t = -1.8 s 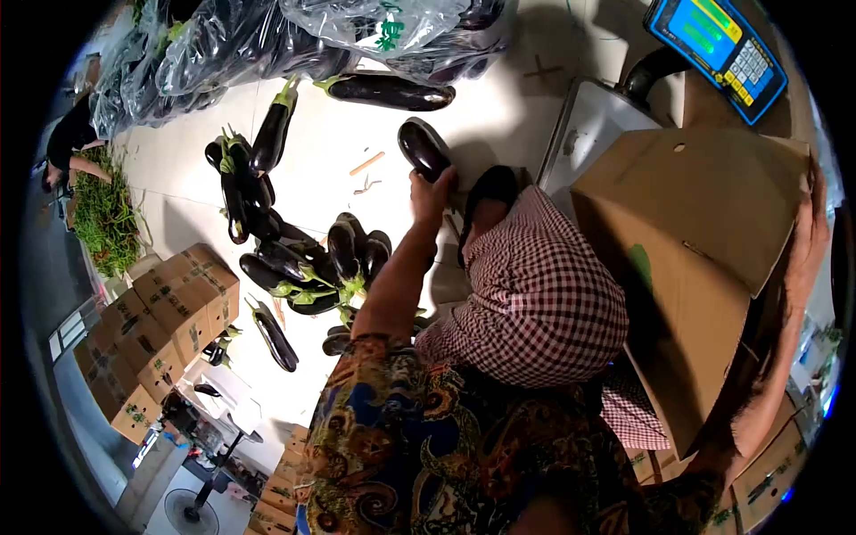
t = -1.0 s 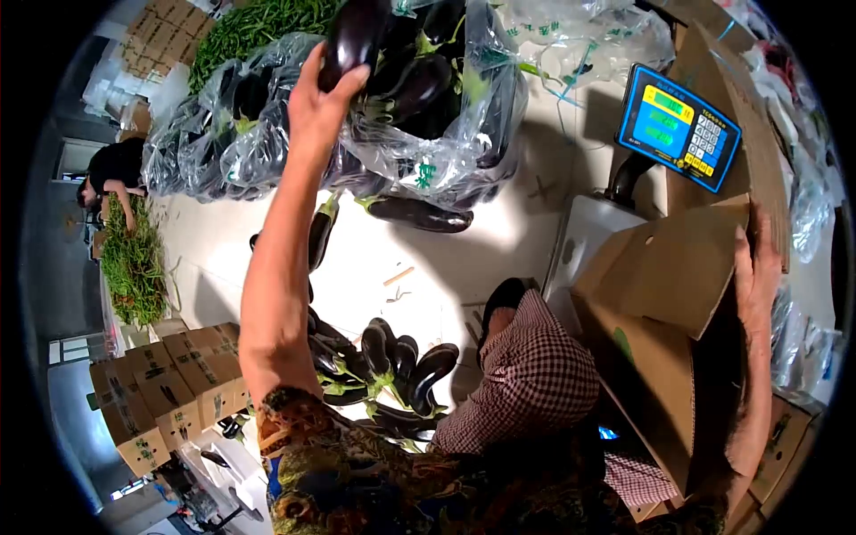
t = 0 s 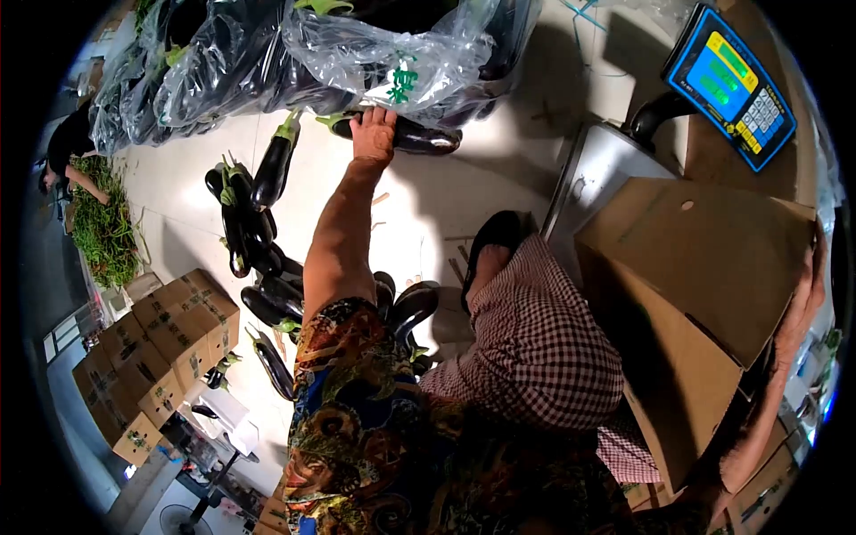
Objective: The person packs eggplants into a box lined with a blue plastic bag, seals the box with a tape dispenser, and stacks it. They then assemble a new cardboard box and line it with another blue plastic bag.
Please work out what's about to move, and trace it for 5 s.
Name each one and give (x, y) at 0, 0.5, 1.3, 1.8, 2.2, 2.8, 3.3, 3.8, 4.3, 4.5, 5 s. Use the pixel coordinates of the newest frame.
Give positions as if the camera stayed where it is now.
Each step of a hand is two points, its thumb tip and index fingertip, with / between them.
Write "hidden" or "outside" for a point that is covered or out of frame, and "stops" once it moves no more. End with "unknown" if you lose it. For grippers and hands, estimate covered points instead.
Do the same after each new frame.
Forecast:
long dark eggplant: (405, 136) (429, 208) (411, 184) (400, 182) (362, 182) (362, 208) (362, 208) (362, 208) (362, 208) (362, 208) hidden
cardboard box: (695, 314) (688, 323) (687, 333) (685, 331) (709, 333) (718, 317) (718, 317) (669, 278) (664, 312) stops
stack of flattened cartons: (792, 90) (792, 90) (792, 90) (792, 90) (792, 90) (812, 177) (794, 160) (796, 171) (781, 170) (777, 157) (793, 162)
platform scale with blue display: (729, 88) (729, 88) (729, 88) (729, 88) (729, 88) (707, 79) (656, 46) (682, 44) stops
left hand: (387, 137)/(394, 113) (401, 234)/(427, 225) (434, 257)/(388, 195) (412, 229)/(359, 192) (370, 207)/(355, 193) (579, 165)/(555, 150) (553, 159)/(549, 168) (486, 175)/(494, 157) unknown
right hand: (810, 252)/(815, 220) (810, 250)/(814, 219) (804, 247)/(816, 218) (802, 251)/(814, 221) (800, 254)/(814, 227) (782, 217)/(805, 202) (790, 213)/(803, 188) (779, 198)/(784, 181) (776, 263)/(791, 245) (758, 264)/(781, 245) (761, 227)/(787, 204)

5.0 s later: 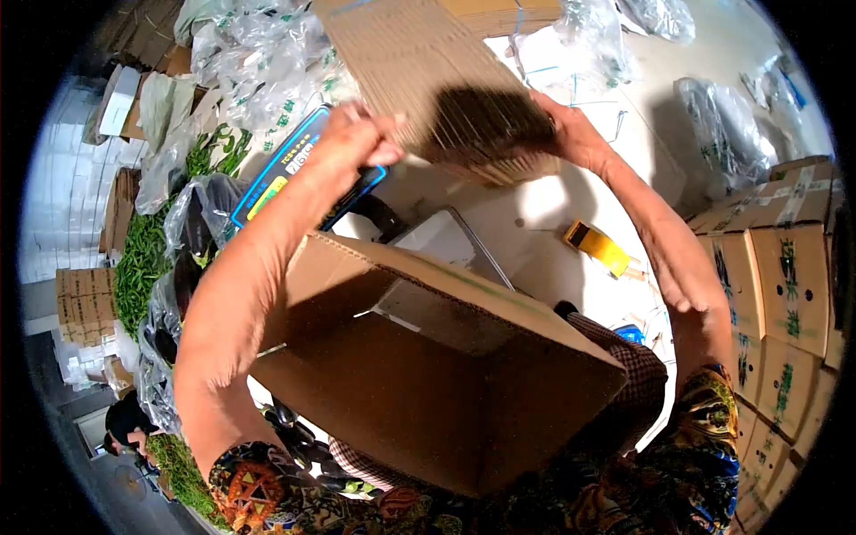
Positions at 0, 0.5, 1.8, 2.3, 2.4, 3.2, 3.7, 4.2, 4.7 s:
cardboard box: (435, 354) (435, 354) (435, 354) (435, 354) (435, 354) (394, 393) (385, 427) (394, 390) (391, 386)
stack of flattened cartons: (441, 83) (427, 102) (434, 133) (445, 130) (443, 129) (364, 216) stops
left hand: (402, 113)/(390, 120) (412, 152)/(396, 151) (299, 307)/(294, 282) (276, 330)/(275, 312) (260, 344)/(260, 324) (251, 442)/(225, 409) (253, 446)/(239, 397) (254, 360)/(238, 343) (279, 420)/(278, 404)
right hand: (532, 144)/(521, 90) (509, 146)/(520, 113) (466, 190)/(484, 171) (424, 191)/(427, 183) (430, 205)/(429, 199) (476, 442)/(483, 421) (470, 465)/(439, 437) (466, 390)/(471, 377) (357, 302)/(348, 292)

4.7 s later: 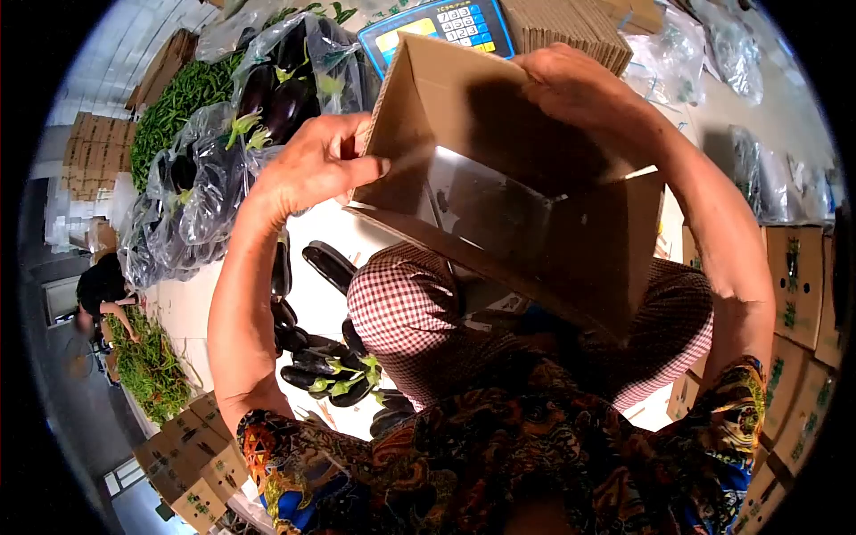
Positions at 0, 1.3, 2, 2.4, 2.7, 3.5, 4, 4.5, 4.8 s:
cardboard box: (506, 187) (525, 161) (532, 146) (528, 182) (526, 177) (546, 180) (541, 184) (536, 190) (545, 186)
yellow tape dispenser: (640, 211) (640, 211) (640, 211) (640, 211) (640, 211) (640, 211) (640, 211) (630, 209) (689, 185)
left hand: (383, 166)/(384, 156) (468, 184)/(467, 175) (434, 130)/(400, 104) (408, 135)/(419, 134) (403, 112)/(418, 108) (463, 95)/(457, 98) (466, 97)/(459, 102) (460, 99)/(459, 104) (459, 100)/(456, 103)
right hand: (528, 87)/(521, 79) (582, 190)/(571, 164) (589, 117)/(571, 77) (597, 171)/(593, 129) (584, 199)/(571, 141) (581, 162)/(580, 101) (663, 141)/(662, 122) (627, 215)/(641, 210) (693, 188)/(688, 185)

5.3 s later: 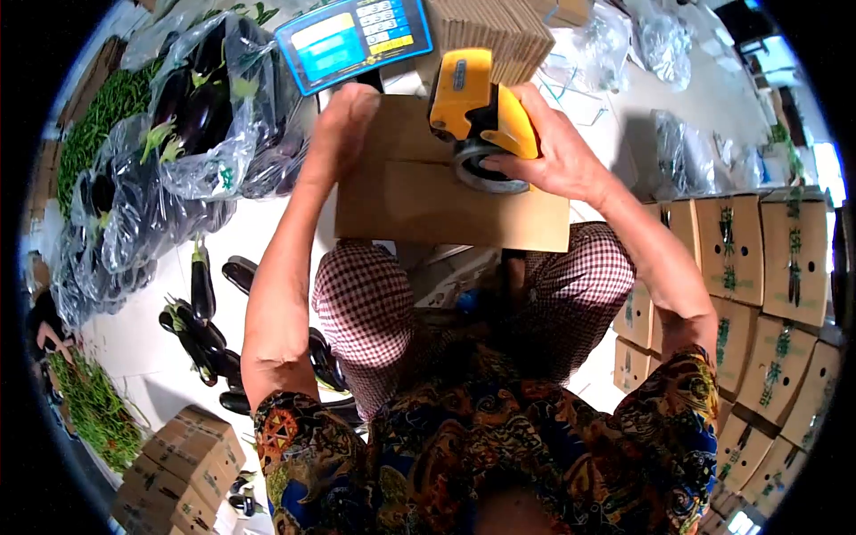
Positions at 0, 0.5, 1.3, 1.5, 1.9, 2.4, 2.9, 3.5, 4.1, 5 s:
cardboard box: (448, 181) (430, 179) (407, 195) (407, 195) (407, 195) (407, 195) (379, 180) (384, 171) (425, 173) (604, 145)
yellow tape dispenser: (481, 120) (436, 124) (432, 129) (428, 129) (430, 131) (417, 135) (425, 138) (423, 135) (420, 135) (588, 185)
left hand: (370, 98)/(370, 97) (367, 100)/(364, 89) (375, 116)/(393, 131) (372, 115)/(393, 125) (255, 144)/(263, 151) (264, 173)/(276, 165) (345, 167)/(347, 171) (337, 143)/(358, 137) (382, 115)/(356, 83) (385, 101)/(362, 75)
right hand: (498, 157)/(509, 91) (471, 168)/(473, 99) (463, 175)/(468, 102) (458, 172)/(462, 102) (460, 176)/(467, 104) (448, 169)/(444, 103) (446, 169)/(441, 107) (449, 160)/(444, 105) (455, 159)/(438, 92) (594, 213)/(601, 171)

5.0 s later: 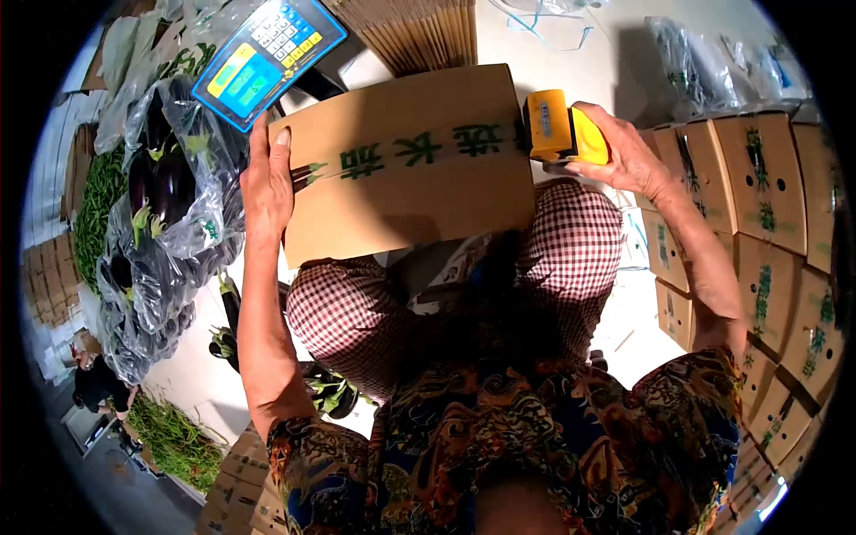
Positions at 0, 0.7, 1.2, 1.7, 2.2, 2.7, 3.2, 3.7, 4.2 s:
cardboard box: (404, 163) (482, 147) (493, 128) (509, 116) (502, 111) (488, 110) (509, 71) (409, 164) (321, 332)
yellow tape dispenser: (564, 131) (553, 148) (521, 143) (543, 149) (564, 126) (565, 109) stops
left hand: (282, 133)/(261, 111) (283, 131)/(264, 109) (285, 129)/(268, 111) (286, 126)/(270, 106) (287, 124)/(272, 111) (279, 128)/(265, 111) (272, 131)/(258, 121) (238, 194)/(251, 186) (313, 192)/(289, 180)
right hand: (574, 168)/(571, 112) (591, 168)/(580, 133) (571, 146)/(548, 115) (527, 156)/(525, 143) (533, 104)/(540, 89) (489, 135)/(487, 129) (486, 116)/(483, 96) (521, 105)/(502, 83) (429, 316)/(418, 302)

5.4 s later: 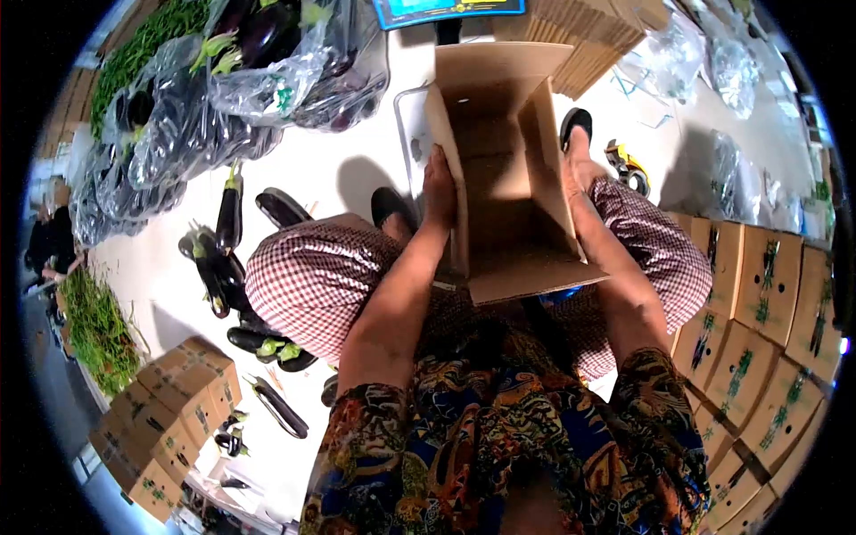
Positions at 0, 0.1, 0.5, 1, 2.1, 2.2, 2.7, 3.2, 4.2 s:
cardboard box: (508, 174) (508, 169) (522, 137) hidden (551, 105) (550, 107) (553, 100) (521, 133) (458, 201)
curved dark eggplant: hidden hidden hidden (369, 366) (323, 196) stops
short dark eggplant: hidden hidden (341, 389) (341, 389) (343, 388) (346, 386) (276, 361) (274, 294) hidden
left hand: (437, 152)/(435, 140) (434, 152)/(422, 139) (280, 330)/(276, 316) (383, 365)/(374, 372) (347, 384)/(346, 402) (357, 377)/(362, 387) (299, 361)/(298, 358) (363, 333)/(367, 326) (374, 226)/(375, 222)
right hand: (548, 143)/(529, 144) (553, 141)/(538, 143) (594, 131)/(589, 131) unknown

